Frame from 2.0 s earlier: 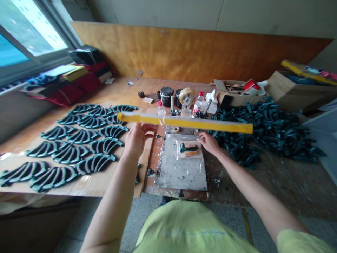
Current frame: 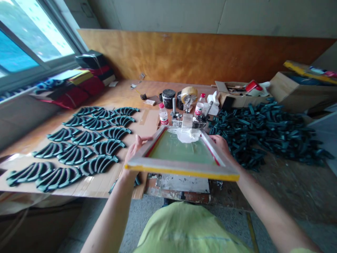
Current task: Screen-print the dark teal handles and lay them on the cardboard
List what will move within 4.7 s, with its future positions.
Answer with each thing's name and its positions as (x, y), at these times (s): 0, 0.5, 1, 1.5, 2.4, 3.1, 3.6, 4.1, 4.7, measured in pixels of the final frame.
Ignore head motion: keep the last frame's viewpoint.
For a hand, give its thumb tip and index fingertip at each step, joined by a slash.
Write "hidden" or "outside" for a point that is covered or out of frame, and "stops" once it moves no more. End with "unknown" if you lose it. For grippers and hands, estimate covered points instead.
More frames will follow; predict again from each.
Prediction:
screen-printing frame with yellow edge: (182, 151) (183, 154) (182, 154) (180, 163) (178, 163) (187, 115) stops
small squeegee: (187, 122) (187, 122) (187, 122) (188, 134) (187, 129) hidden hidden hidden hidden
dark teal handle: hidden hidden hidden hidden hidden (189, 149) (142, 171) (110, 197) (111, 188)
nested bunch of dark teal handles: (136, 180) (136, 180) (136, 180) (136, 180) (136, 180) (136, 180) (136, 180) (136, 180) (127, 174)
left hand: (141, 137)/(153, 140) (147, 141)/(155, 143) (147, 140)/(154, 144) (158, 162)/(156, 155) (155, 159)/(155, 153) (159, 134)/(163, 136) (144, 172)/(149, 177) (114, 193)/(123, 200) (139, 175)/(128, 177)

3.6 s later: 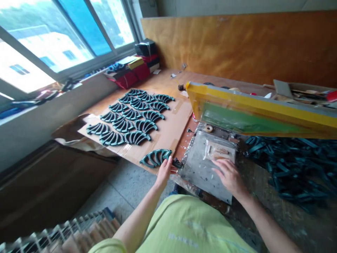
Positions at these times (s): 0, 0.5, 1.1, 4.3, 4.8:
dark teal handle: (170, 156) (140, 166) (142, 159) hidden hidden
nested bunch of dark teal handles: (156, 157) (156, 157) (160, 154) hidden (180, 103)
left hand: (172, 157)/(173, 163) (143, 164)/(149, 173) (164, 158)/(155, 156) (263, 135)/(255, 132) (270, 152)/(257, 145)
right hand: (214, 170)/(211, 163) (238, 176)/(235, 170) (247, 181)/(243, 176) (290, 133)/(291, 135) (285, 145)/(290, 147)

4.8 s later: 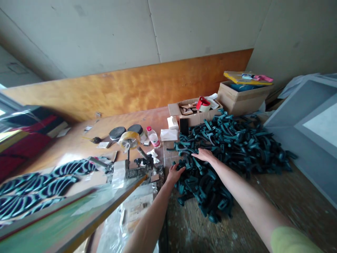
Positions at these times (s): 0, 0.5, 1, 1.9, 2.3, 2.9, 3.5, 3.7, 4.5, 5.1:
screen-printing frame with yellow edge: (74, 218) (74, 218) (74, 218) (74, 218) outside outside outside outside outside outside
small squeegee: (119, 174) (119, 174) (119, 174) (119, 174) (119, 174) (128, 191) (126, 220) (120, 219) hidden hidden
left hand: (184, 169)/(179, 165) (189, 191)/(181, 181) (178, 250)/(181, 234) outside/(25, 230) outside/(28, 250) outside/(88, 239) outside/(86, 242) outside/(84, 244) outside/(12, 231) outside
right hand: (192, 155)/(198, 151) (199, 169)/(199, 162) (177, 197)/(172, 189) (117, 240)/(115, 217) (144, 204)/(148, 200) (126, 197)/(130, 191) (127, 224)/(125, 227) (124, 221)/(122, 223) (142, 202)/(143, 197) (148, 222)/(149, 215)

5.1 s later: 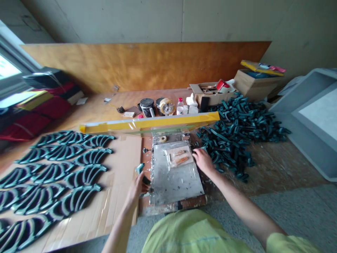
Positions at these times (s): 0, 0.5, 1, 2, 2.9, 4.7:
screen-printing frame with yellow edge: (155, 126) (155, 126) (161, 147) (169, 173) (161, 125) (169, 173)
small squeegee: hidden hidden (171, 127) (171, 157) hidden (163, 132)
dark teal handle: (142, 174) (117, 193) stops
dark teal handle: hidden (187, 151) hidden hidden (173, 157) (119, 194)
left hand: (150, 171)/(154, 179) (133, 164)/(133, 166) unknown
right hand: (192, 159)/(191, 156) (191, 154)/(187, 149) (185, 150)/(184, 151) (179, 156)/(174, 158) (182, 153)/(183, 146) (182, 136)/(180, 128)

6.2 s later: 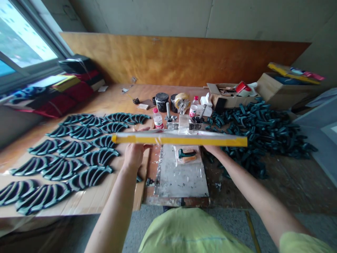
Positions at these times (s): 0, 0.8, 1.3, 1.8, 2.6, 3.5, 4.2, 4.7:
screen-printing frame with yellow edge: (180, 138) (175, 119) (175, 119) (178, 159) (177, 167) (180, 134) (175, 118) (175, 118)
small squeegee: (184, 122) (184, 122) (184, 122) (184, 122) (188, 149) (185, 123) stops
dark teal handle: (186, 153) (116, 191) hidden hidden (125, 180) stops
dark teal handle: hidden (238, 155) (193, 154) (169, 164) (122, 184) (122, 184) (124, 183) hidden
left hand: (137, 129)/(149, 131) (119, 189)/(123, 193) (138, 153)/(139, 158) (137, 149)/(148, 149) (155, 170)/(154, 165) (134, 130)/(147, 132) (134, 185)/(141, 187) (132, 172)/(130, 185)
right hand: (199, 139)/(199, 138) (239, 161)/(230, 156) (196, 159)/(194, 155) unknown

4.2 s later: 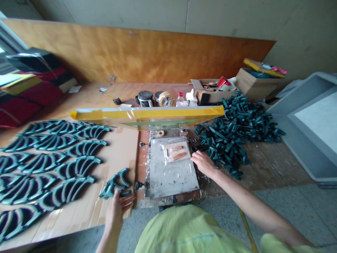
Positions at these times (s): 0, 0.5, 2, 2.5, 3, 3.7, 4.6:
screen-printing frame with yellow edge: (155, 117) (155, 117) (170, 146) (166, 168) (167, 165) (166, 167) (157, 117)
small squeegee: (169, 121) (169, 121) (169, 121) (169, 129) (172, 153) (168, 130) hidden
dark teal handle: hidden (193, 146) hidden (101, 203) stops
left hand: (121, 191)/(129, 192) (117, 179)/(116, 192) (113, 145)/(127, 141) (137, 173)/(139, 167) (141, 174)/(141, 167) (135, 172)/(137, 164) (148, 177)/(153, 180)
right hand: (193, 162)/(191, 164) (192, 150)/(190, 144) unknown

